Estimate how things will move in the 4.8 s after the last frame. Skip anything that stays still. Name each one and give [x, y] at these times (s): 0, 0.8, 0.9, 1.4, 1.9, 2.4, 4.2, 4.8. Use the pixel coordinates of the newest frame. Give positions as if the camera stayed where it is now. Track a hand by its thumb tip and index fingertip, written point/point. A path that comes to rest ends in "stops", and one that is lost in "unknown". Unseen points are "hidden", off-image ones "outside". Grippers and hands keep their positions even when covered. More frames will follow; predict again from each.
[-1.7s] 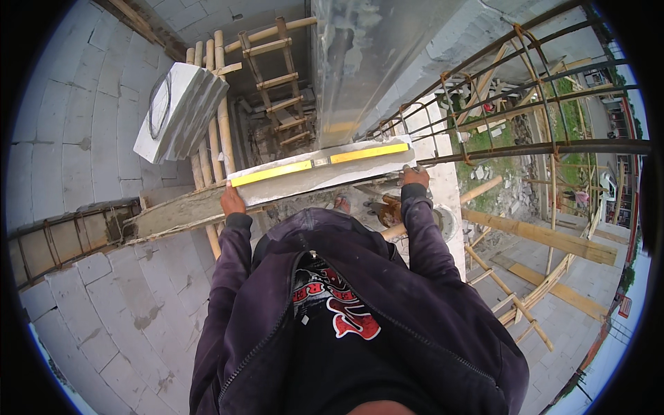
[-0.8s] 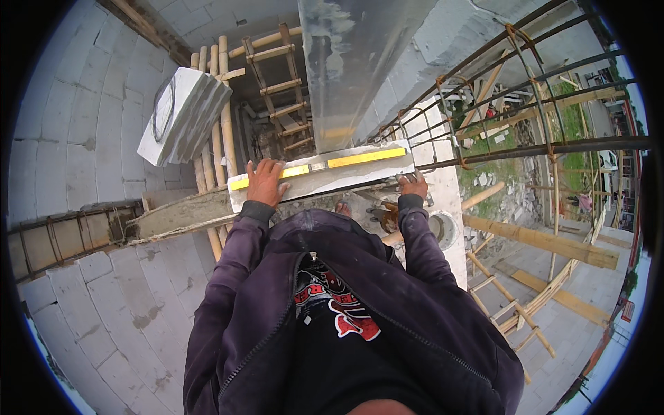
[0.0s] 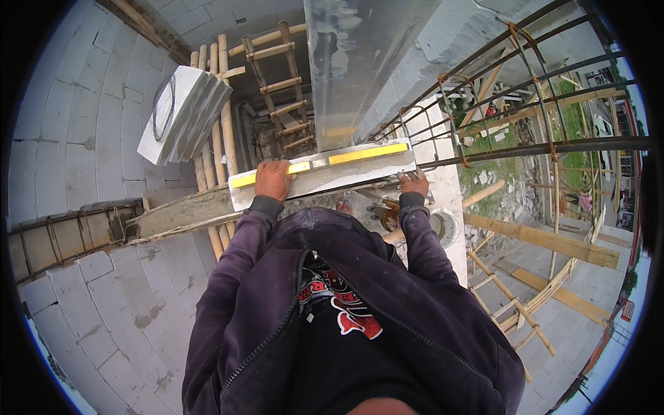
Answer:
yellow spirit level: [320, 163] [320, 163] [318, 163] [312, 161] [290, 174] [71, 316] hidden hidden
left hand: [291, 176]/[287, 166] [292, 176]/[287, 167] [291, 177]/[287, 168] [285, 176]/[281, 167] [253, 190]/[250, 178] [96, 339]/[92, 346] unknown
right hand: [398, 176]/[415, 167] [399, 175]/[415, 166] [397, 175]/[413, 166] [393, 174]/[408, 169] [397, 171]/[410, 163] [344, 150]/[351, 136] [412, 169]/[427, 166] [276, 175]/[277, 169]

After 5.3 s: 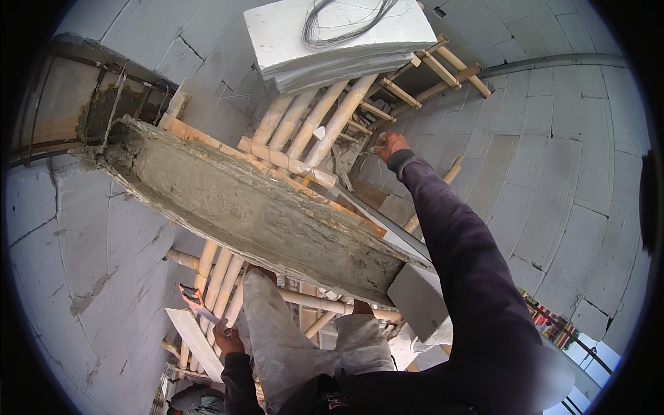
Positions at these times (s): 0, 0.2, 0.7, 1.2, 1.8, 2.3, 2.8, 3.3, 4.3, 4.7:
long white concrete block: [423, 303] [423, 303] [423, 303] [423, 303] [455, 279] [441, 267] [443, 265] [428, 257] [340, 230] [316, 221]
small white block fragment: [320, 133] [320, 133] [318, 134] [409, 74] hidden hidden hidden hidden hidden [461, 321]
left hand: [235, 330]/[227, 322] [241, 358]/[237, 353] [247, 369]/[245, 368] [212, 321]/[208, 311] [460, 332]/[494, 314] [437, 315]/[481, 295] [439, 314]/[483, 296] [416, 319]/[478, 304] [311, 286]/[391, 263] [312, 294]/[380, 258]
right hand: [375, 149]/[382, 139] [339, 143]/[346, 128] [317, 143]/[323, 127] [401, 67]/[392, 72] [501, 344]/[491, 337] [500, 311]/[490, 311] [503, 310]/[493, 308] [494, 323]/[485, 314] [450, 314]/[446, 303] [455, 321]/[460, 312]

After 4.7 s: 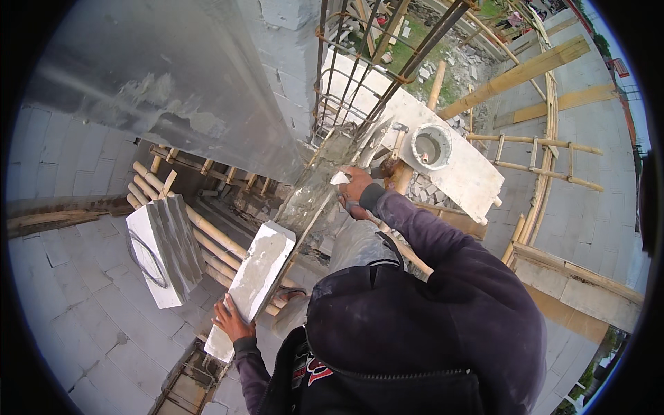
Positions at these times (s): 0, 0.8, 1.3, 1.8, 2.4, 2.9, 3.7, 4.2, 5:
small white block fragment: [339, 178] [336, 157] [342, 148] [334, 154] [328, 168] stops
right hand: [335, 189]/[337, 171] [342, 158]/[335, 152] [348, 152]/[344, 145] [338, 159]/[337, 153] [332, 171]/[333, 164] [330, 173]/[329, 172] [331, 162]/[329, 163] [336, 155]/[330, 154] [331, 160]/[325, 158]

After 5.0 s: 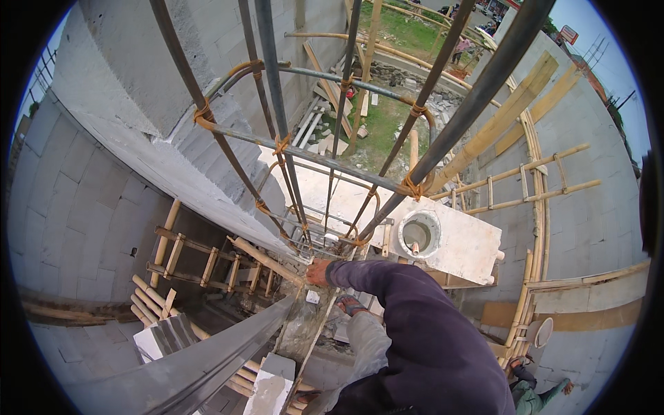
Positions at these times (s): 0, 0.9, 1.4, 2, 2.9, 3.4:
right hand: [319, 281]/[312, 280] [311, 291]/[308, 278] [319, 286]/[314, 285] [320, 292]/[317, 288] [314, 298]/[312, 296] [322, 296]/[312, 290]

